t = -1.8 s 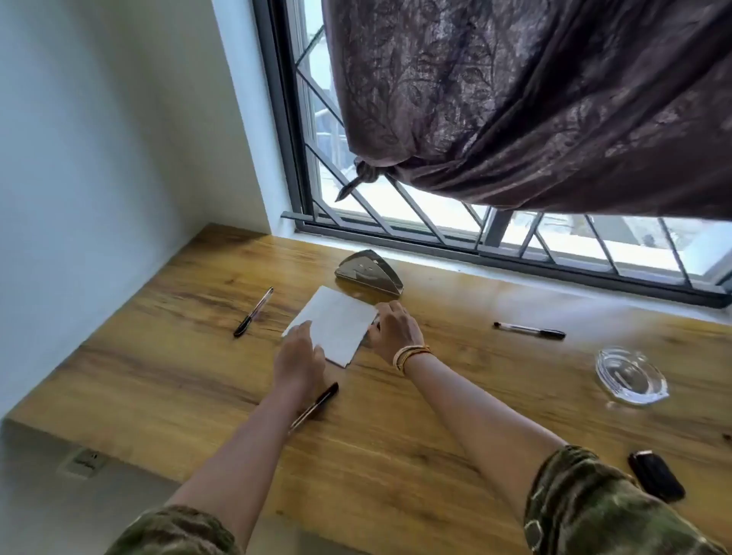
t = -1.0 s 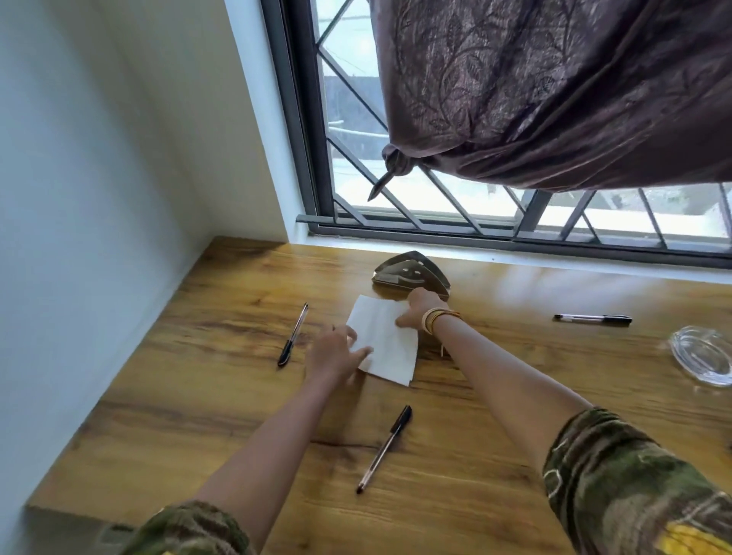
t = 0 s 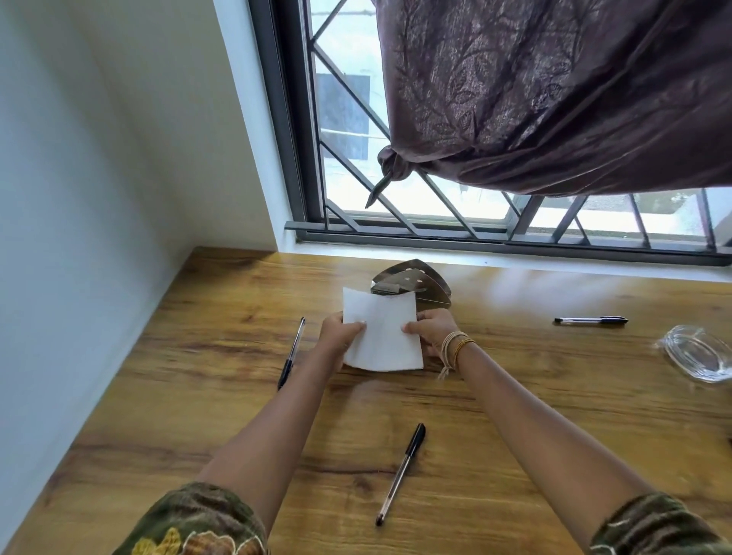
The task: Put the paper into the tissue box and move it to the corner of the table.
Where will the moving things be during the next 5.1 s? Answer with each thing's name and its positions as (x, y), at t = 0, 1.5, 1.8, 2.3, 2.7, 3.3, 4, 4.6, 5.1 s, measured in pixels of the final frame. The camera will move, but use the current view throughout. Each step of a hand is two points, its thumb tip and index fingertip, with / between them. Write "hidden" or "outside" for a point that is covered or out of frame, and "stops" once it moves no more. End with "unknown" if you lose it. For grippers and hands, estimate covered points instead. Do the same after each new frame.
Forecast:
white paper napkins: (381, 331) (410, 271) (418, 249) (415, 264) (412, 273) (413, 275) (316, 255) (171, 277) (165, 278)
metal smiley napkin holder: (413, 281) (413, 281) (413, 281) (413, 281) (413, 281) (413, 285) (323, 272) (184, 288) (177, 288)
left hand: (364, 324)/(361, 320) (385, 274)/(385, 268) (383, 251)/(390, 243) (382, 263)/(390, 259) (379, 275)/(380, 268) (393, 287)/(389, 273) (304, 276)/(295, 280) (176, 305)/(160, 327) (172, 306)/(163, 320)
right hand: (399, 331)/(406, 323) (431, 271)/(438, 260) (437, 254)/(447, 246) (437, 272)/(445, 265) (444, 284)/(449, 279) (436, 299)/(446, 286) (351, 287)/(365, 271) (245, 312)/(251, 290) (249, 323)/(256, 299)

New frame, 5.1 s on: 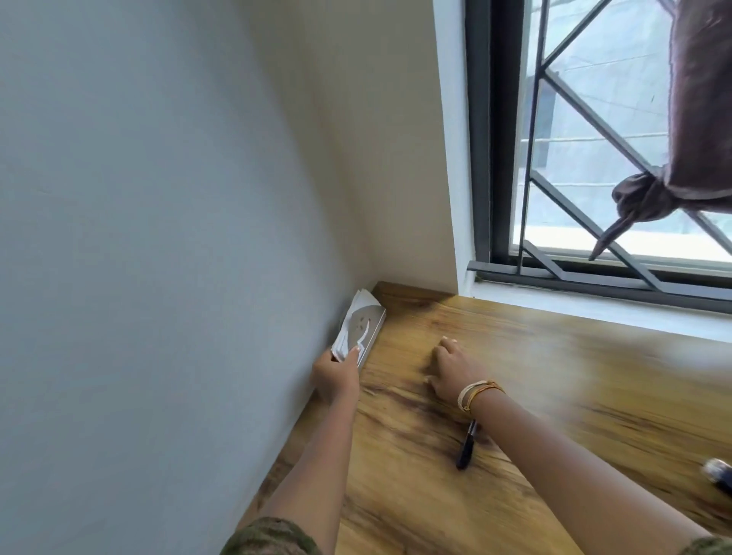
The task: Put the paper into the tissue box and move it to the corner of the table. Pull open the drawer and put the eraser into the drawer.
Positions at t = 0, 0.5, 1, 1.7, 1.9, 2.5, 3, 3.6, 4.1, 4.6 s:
left hand: (359, 347)/(351, 360) (373, 363)/(346, 364) (410, 403)/(368, 397) outside outside outside outside outside outside outside
right hand: (426, 375)/(434, 347) (438, 374)/(446, 360) (533, 424)/(528, 412) outside outside outside outside unknown

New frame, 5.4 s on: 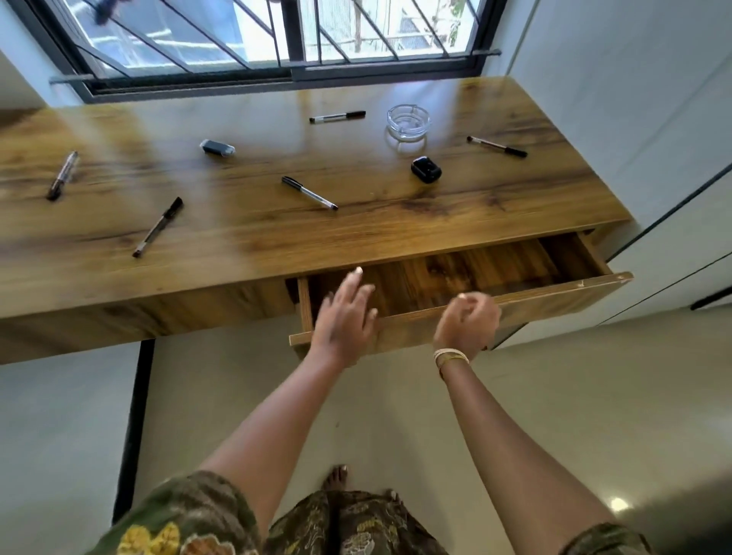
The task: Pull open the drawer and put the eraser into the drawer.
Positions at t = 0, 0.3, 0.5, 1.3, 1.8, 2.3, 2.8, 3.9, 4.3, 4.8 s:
wooden drawer: (457, 292) (463, 294) (469, 304) (487, 354) (495, 369) (469, 352) stops
black and white eraser: (217, 148) (217, 148) (217, 148) (217, 148) (217, 148) (217, 148) (217, 148) (217, 148) (213, 147) (193, 167)
left hand: (373, 311)/(366, 288) (383, 328)/(374, 307) (386, 348)/(378, 321) (423, 492)/(408, 454) (436, 543)/(414, 493) (432, 471)/(401, 423) (323, 366)/(293, 328) (96, 277)/(87, 239) (118, 264)/(98, 208) (118, 258)/(96, 208)
right hand: (454, 294)/(454, 294) (396, 316)/(401, 305) (402, 338)/(406, 318) (439, 479)/(444, 438) (453, 538)/(455, 480) (456, 449)/(456, 392) (375, 348)/(375, 298) (168, 180)/(158, 182) (206, 155)/(227, 142) (184, 173)/(199, 174)

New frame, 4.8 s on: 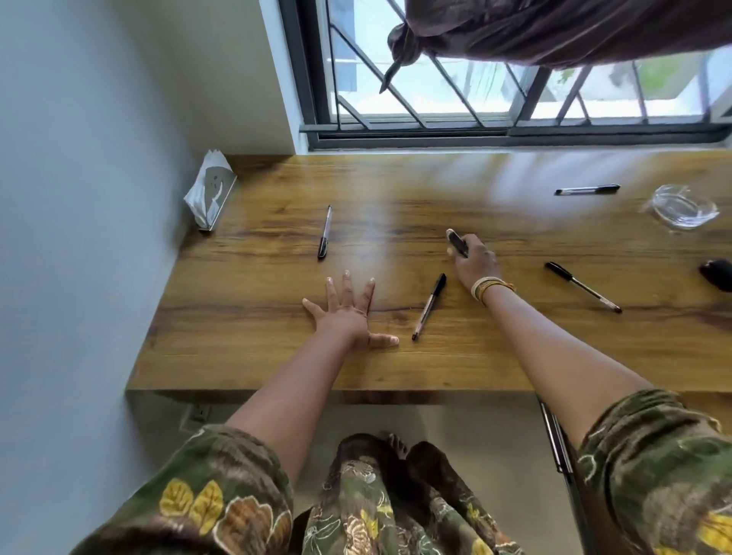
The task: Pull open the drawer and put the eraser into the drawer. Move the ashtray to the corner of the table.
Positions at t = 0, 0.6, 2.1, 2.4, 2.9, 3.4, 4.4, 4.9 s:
black and white eraser: (457, 243) (565, 344) (601, 423) stops
clear glass ashtray: (683, 206) (683, 206) (683, 206) (683, 206) (683, 206) (683, 206) (670, 203) (506, 213)
left hand: (399, 340)/(368, 277) (473, 367)/(475, 328) (557, 444)/(546, 352) (563, 451)/(549, 356) (524, 441)/(546, 363) (549, 293)/(541, 257) (540, 285)/(550, 219) (472, 212)/(470, 215)
right hand: (453, 251)/(460, 250) (561, 345)/(568, 351) (616, 432)/(623, 444) (638, 434)/(633, 430) (571, 368)/(573, 352) (628, 276)/(634, 277) (676, 227)/(685, 219) (520, 205)/(517, 213)

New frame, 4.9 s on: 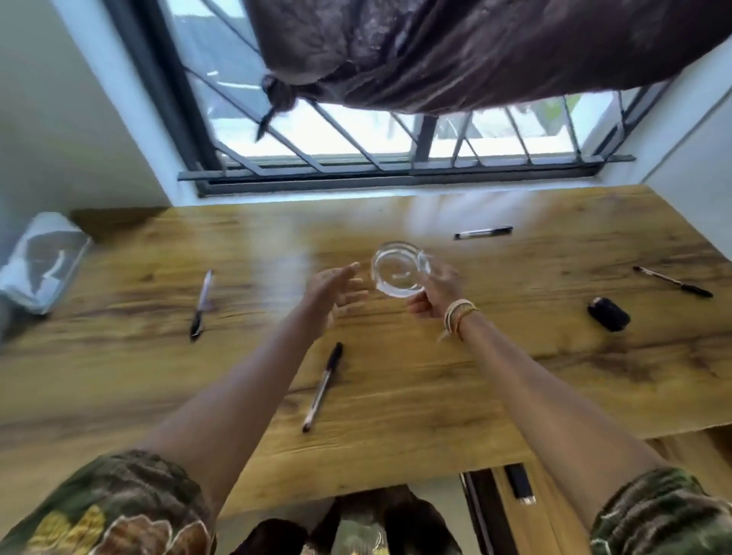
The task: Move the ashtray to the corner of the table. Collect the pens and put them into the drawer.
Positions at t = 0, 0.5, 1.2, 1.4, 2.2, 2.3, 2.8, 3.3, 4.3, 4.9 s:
clear glass ashtray: (400, 269) (173, 330) (22, 360) (20, 364) stops
clear pen with black cap: (201, 306) (201, 306) (201, 306) (201, 306) (201, 306) (201, 306) (211, 316) (232, 348) (328, 346) (381, 337)
clear pen with black cap: (323, 387) (323, 387) (323, 387) (323, 387) (323, 387) (323, 387) (323, 387) (323, 387) (331, 349) (388, 337)
left hand: (362, 273)/(362, 274) (157, 350)/(149, 348) outside/(9, 377) (3, 377)/(3, 384) (65, 382)/(39, 403) (121, 366)/(93, 373) (206, 377)/(162, 340) (219, 330)/(231, 340) (331, 328)/(334, 327) (388, 324)/(384, 316)
right hand: (412, 261)/(413, 266) (190, 318)/(193, 320) (126, 405)/(123, 379) (122, 402)/(121, 374) (159, 358)/(142, 346) (181, 328)/(160, 320) (209, 321)/(212, 317) (246, 348)/(241, 340) (331, 329)/(332, 324) (463, 326)/(473, 319)

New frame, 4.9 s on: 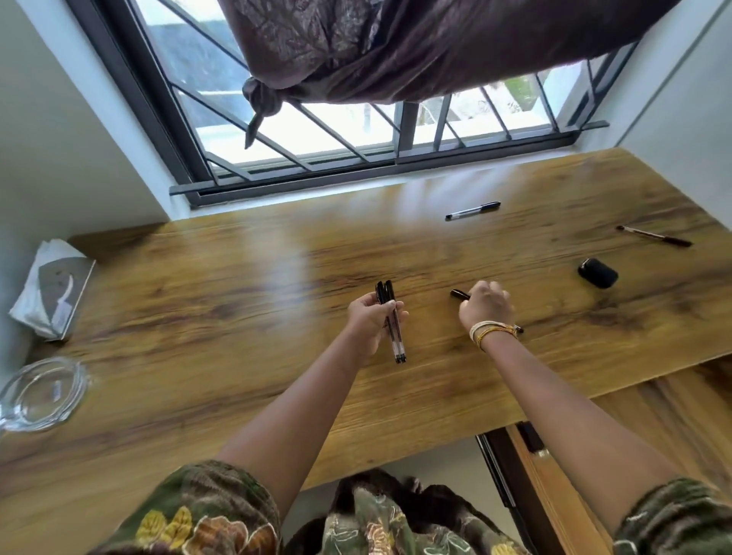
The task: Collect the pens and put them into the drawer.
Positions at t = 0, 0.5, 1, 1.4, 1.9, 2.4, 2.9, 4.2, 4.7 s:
clear pen with black cap: (389, 322) (403, 316) (418, 304) (404, 263) (396, 244) (405, 244) (434, 248) (503, 232) (496, 238)
clear pen with black cap: (396, 320) (419, 307) (445, 290) (427, 237) (412, 211) (422, 215) (460, 221) (540, 203) (533, 210)
clear pen with black cap: (483, 309) (416, 307) (430, 298) (416, 256) (406, 236) (414, 233) (445, 239) (515, 227) (508, 231)
clear pen with black cap: (472, 211) (472, 211) (472, 211) (472, 211) (472, 214) (411, 245) (435, 252) (491, 250) (485, 249)
clear pen with black cap: (654, 236) (654, 236) (654, 236) (654, 236) (654, 236) (654, 236) (654, 236) (654, 229) (545, 212)
left hand: (395, 308)/(389, 302) (410, 307)/(407, 298) (418, 294)/(416, 286) (403, 259)/(399, 256) (396, 246)/(393, 242) (405, 242)/(399, 239) (435, 241)/(431, 240) (500, 236)/(494, 235) (492, 236)/(486, 236)
right hand: (465, 301)/(473, 294) (413, 294)/(411, 295) (423, 280)/(418, 286) (450, 235)/(447, 226) (467, 219)/(477, 217) (421, 249)/(422, 243) (444, 261)/(446, 253) (627, 236)/(634, 238) (554, 235)/(550, 231)

